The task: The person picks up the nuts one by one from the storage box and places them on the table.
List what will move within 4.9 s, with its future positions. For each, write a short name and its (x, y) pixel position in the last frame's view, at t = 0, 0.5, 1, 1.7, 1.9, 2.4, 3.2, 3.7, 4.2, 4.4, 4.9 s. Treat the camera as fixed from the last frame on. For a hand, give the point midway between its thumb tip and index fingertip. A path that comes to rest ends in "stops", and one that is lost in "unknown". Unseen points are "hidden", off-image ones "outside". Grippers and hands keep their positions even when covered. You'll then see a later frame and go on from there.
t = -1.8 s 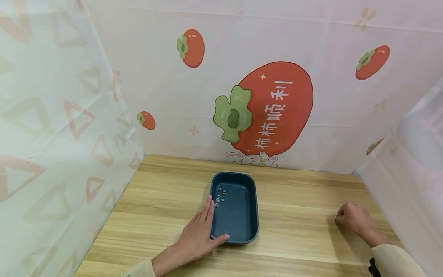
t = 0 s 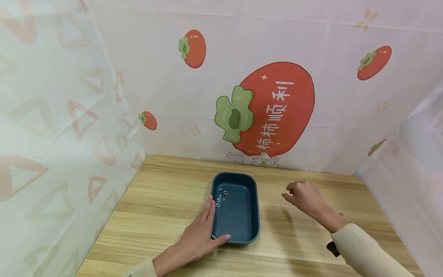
right hand: (283, 195) (269, 191) (253, 190) (234, 195) (231, 196) (226, 198) (222, 201) (220, 201) stops

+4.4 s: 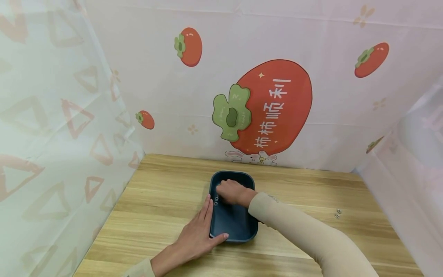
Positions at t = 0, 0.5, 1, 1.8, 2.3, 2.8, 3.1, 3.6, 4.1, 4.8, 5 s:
small silver hex nut: hidden hidden (221, 197) (228, 196) (233, 196) (238, 196) (243, 196) (253, 196) (262, 197) (281, 198) (287, 199)
right hand: (217, 200) (217, 201) (218, 201) (224, 198) (229, 198) (236, 199) (240, 199) (249, 200) (259, 200) (277, 202) (284, 203)

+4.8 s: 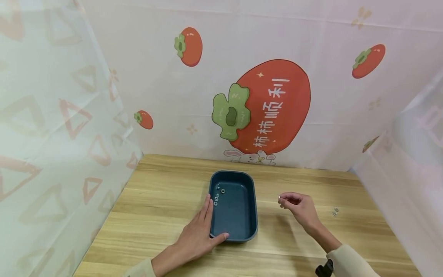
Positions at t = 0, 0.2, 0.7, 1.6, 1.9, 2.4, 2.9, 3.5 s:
small silver hex nut: (280, 197) (286, 198) (301, 201) (329, 208) (337, 210) (353, 213) (359, 217) (360, 223)
right hand: (276, 201) (283, 202) (299, 203) (327, 210) (336, 214) (350, 215) (360, 219) (360, 226)

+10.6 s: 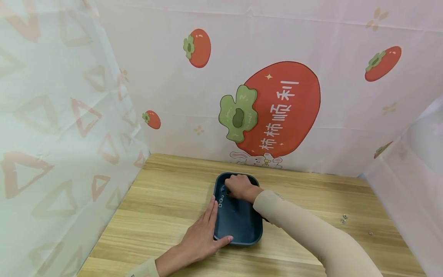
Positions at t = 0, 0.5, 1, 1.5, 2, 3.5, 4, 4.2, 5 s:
larger metal hex nut: (228, 192) (228, 192) (228, 191) (229, 188) (230, 187) (265, 181) (284, 183) (292, 185) (321, 191)
right hand: (226, 195) (226, 194) (226, 194) (228, 193) (227, 190) (262, 183) (282, 186) (290, 188) (318, 193)

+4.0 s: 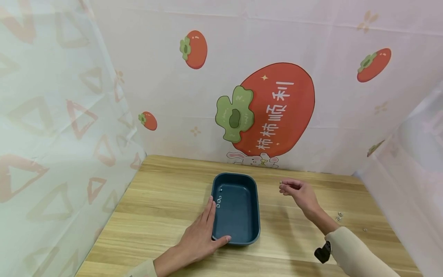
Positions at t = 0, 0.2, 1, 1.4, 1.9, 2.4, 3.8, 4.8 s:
larger metal hex nut: (280, 182) (288, 184) (317, 189) (332, 193) (349, 196) (360, 200) (357, 213) (354, 215)
right hand: (278, 185) (286, 187) (314, 191) (328, 195) (348, 198) (359, 203) (360, 220) (357, 220)

